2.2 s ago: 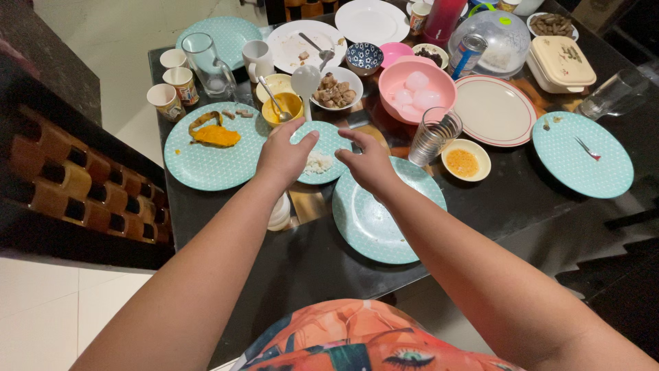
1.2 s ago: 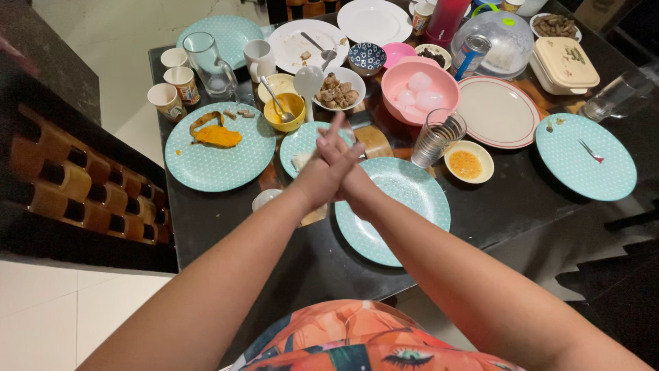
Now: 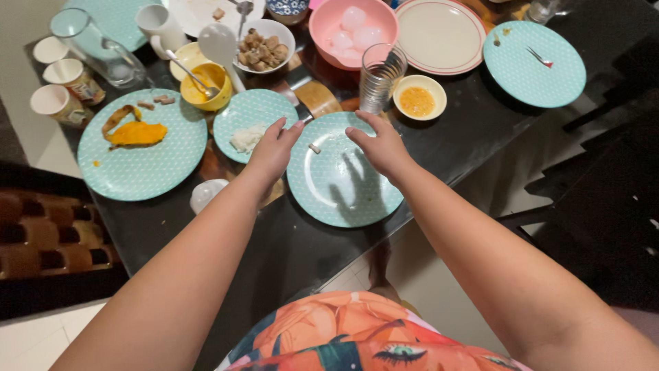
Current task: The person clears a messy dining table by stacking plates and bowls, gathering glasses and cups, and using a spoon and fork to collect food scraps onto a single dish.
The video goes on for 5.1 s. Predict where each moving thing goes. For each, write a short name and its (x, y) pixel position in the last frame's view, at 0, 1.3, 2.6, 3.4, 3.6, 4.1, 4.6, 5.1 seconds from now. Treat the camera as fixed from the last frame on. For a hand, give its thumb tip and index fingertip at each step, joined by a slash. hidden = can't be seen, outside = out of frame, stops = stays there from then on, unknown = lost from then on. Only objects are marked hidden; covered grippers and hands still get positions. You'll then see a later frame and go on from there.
large teal patterned plate: (347, 170) (356, 168) (198, 148) (186, 144) (187, 144) (201, 128) (312, 138) (349, 168)
small bone scrap: (314, 148) (314, 148) (163, 131) hidden hidden hidden (143, 141) (143, 141)
left hand: (298, 126)/(284, 121) (293, 158)/(300, 165) (98, 144)/(93, 141) (120, 136)/(117, 134) (101, 128)/(98, 128) (91, 109)/(121, 117) (218, 94)/(246, 116) (282, 135)/(289, 150)
right hand: (349, 132)/(357, 114) (395, 129)/(395, 128) (232, 73)/(228, 81) (218, 76)/(217, 89) (222, 76)/(222, 88) (263, 71)/(257, 77) (380, 96)/(367, 98) (397, 128)/(391, 130)

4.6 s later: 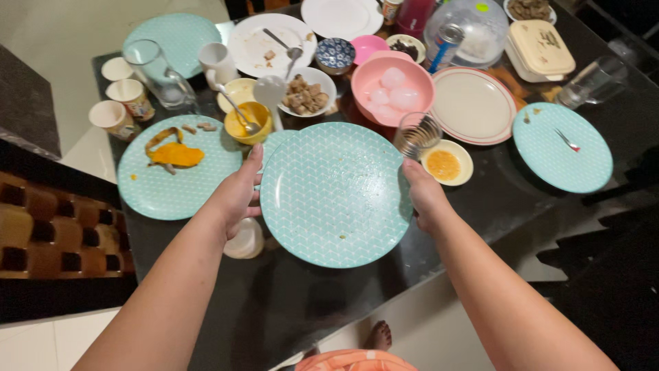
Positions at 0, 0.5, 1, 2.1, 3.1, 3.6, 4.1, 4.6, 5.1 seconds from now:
large teal patterned plate: (337, 195) (365, 224) (364, 222) (358, 214) stops
large teal patterned plate: (562, 147) (562, 147) (562, 147) (562, 147) (535, 148) (559, 146) (504, 210) (377, 255) (270, 219)
small metal fork: (567, 140) (567, 140) (567, 140) (567, 140) (567, 140) (593, 129) (543, 182) (408, 228) (294, 199)
left hand: (258, 147)/(277, 165) (308, 186)/(310, 197) (314, 186)/(314, 196) (533, 127)/(510, 131) (551, 115)/(513, 126) (572, 110)/(539, 123) (496, 195)/(467, 207) (332, 298)/(307, 278) (212, 253)/(174, 248)
right hand: (408, 163)/(394, 161) (418, 191)/(412, 190) (412, 192)/(413, 194) (550, 170)/(553, 159) (600, 135)/(602, 125) (624, 128)/(615, 124) (577, 166)/(551, 158) (450, 204)/(427, 191) (338, 170)/(322, 159)

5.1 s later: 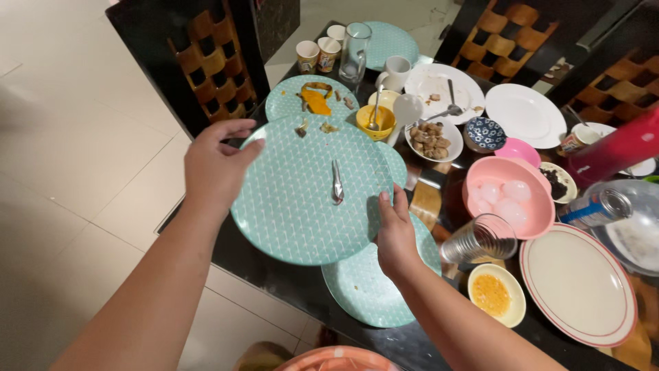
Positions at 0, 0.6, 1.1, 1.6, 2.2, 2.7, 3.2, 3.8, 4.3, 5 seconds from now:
large teal patterned plate: (312, 189) (257, 86) (237, 70) (240, 69) (236, 62) (240, 54) (279, 86) (367, 222) (378, 277) (377, 278)
small metal fork: (337, 182) (286, 97) (280, 96) (290, 83) (304, 107) hidden hidden (323, 140) stops
left hand: (261, 147)/(249, 127) (199, 75)/(231, 88) (198, 46)/(218, 63) (210, 30)/(227, 55) (211, 15)/(226, 42) (202, 8)/(223, 33) (220, 32)/(247, 54) (316, 169)/(343, 192) (332, 227)/(332, 230) (357, 228)/(330, 228)
right hand: (383, 196)/(382, 184) (317, 110)/(328, 111) (271, 97)/(270, 90) (283, 85)/(284, 73) (294, 101)/(294, 95) (305, 87)/(312, 88) (344, 101)/(344, 106) (433, 237)/(429, 232) (443, 289)/(445, 288) (436, 290)/(438, 294)

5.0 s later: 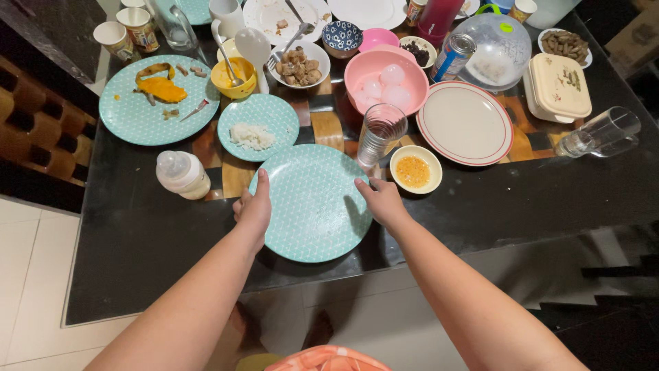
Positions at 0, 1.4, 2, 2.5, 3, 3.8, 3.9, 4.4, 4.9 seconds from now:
large teal patterned plate: (311, 203) (297, 195) (297, 195) (297, 195) (297, 195) (297, 195) (297, 195) (297, 195) hidden
cream plate with red rim: (464, 124) (464, 124) (455, 118) (451, 121) (482, 137) (397, 217) (376, 218) (317, 203) (314, 198)
left hand: (262, 172)/(245, 188) (455, 136)/(444, 135) (466, 95)/(440, 106) (453, 97)/(429, 111) (478, 103)/(464, 118) (366, 201)/(336, 218) (338, 204)/(310, 225) (267, 190)/(256, 208) (269, 181)/(252, 201)
right hand: (357, 181)/(365, 184) (460, 161)/(461, 154) (510, 123)/(511, 114) (509, 116)/(519, 103) (555, 121)/(552, 121) (467, 204)/(461, 199) (445, 205)/(441, 198) (378, 190)/(380, 185) (370, 182)/(374, 177)

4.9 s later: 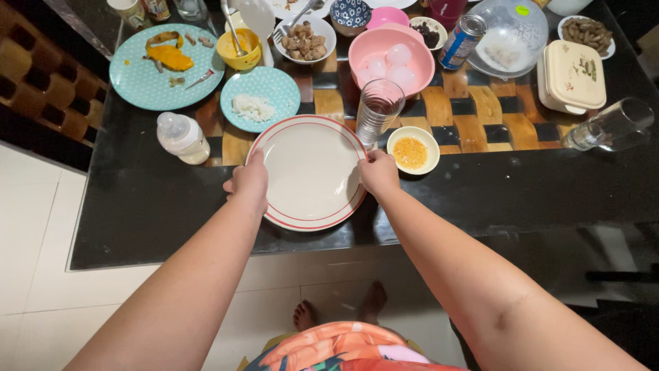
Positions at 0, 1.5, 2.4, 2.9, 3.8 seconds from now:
pink bowl of ice: (391, 62) (391, 62) (391, 62) (398, 53) (461, 84)
left hand: (260, 149)/(244, 169) (440, 115)/(424, 115) (422, 21)/(412, 24) (405, 21)/(385, 20) (463, 37)/(425, 45)
right hand: (363, 161)/(369, 156) (456, 127)/(452, 118) (433, 54)/(431, 50) (435, 71)/(439, 63) (505, 85)/(496, 78)

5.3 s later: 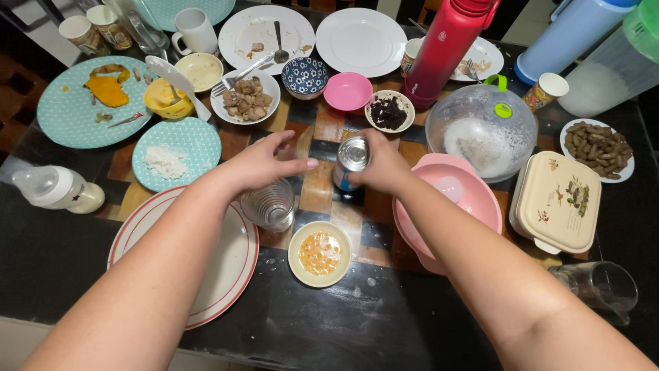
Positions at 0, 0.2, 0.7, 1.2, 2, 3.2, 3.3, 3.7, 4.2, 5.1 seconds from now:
blue tin can: (351, 165) (351, 180) (357, 184) stops
ribbed clear drinking glass: (269, 204) (269, 204) (267, 192) (241, 156) (233, 157) stops
white bowl of meat with fork: (245, 98) (245, 98) (245, 98) (245, 98) (245, 98) (248, 69) (249, 69) (243, 66) (259, 46) (397, 165)
blue floral bowl: (305, 77) (305, 77) (305, 77) (305, 77) (305, 77) (305, 77) (305, 77) (311, 76) (326, 82) (395, 278)
left hand: (312, 167)/(288, 133) (287, 181)/(280, 140) (259, 222)/(251, 133) (217, 183)/(220, 120) (199, 94)/(218, 106) (189, 51)/(225, 60) (189, 51)/(222, 59) (181, 45)/(218, 55) (187, 19)/(233, 38) (339, 135)/(374, 153)
right hand: (351, 179)/(360, 137) (351, 199)/(354, 149) (266, 223)/(258, 150) (221, 182)/(226, 119) (293, 117)/(294, 113) (275, 67)/(275, 69) (299, 59)/(296, 69) (309, 87)/(323, 81) (331, 91)/(345, 77) (413, 303)/(422, 281)

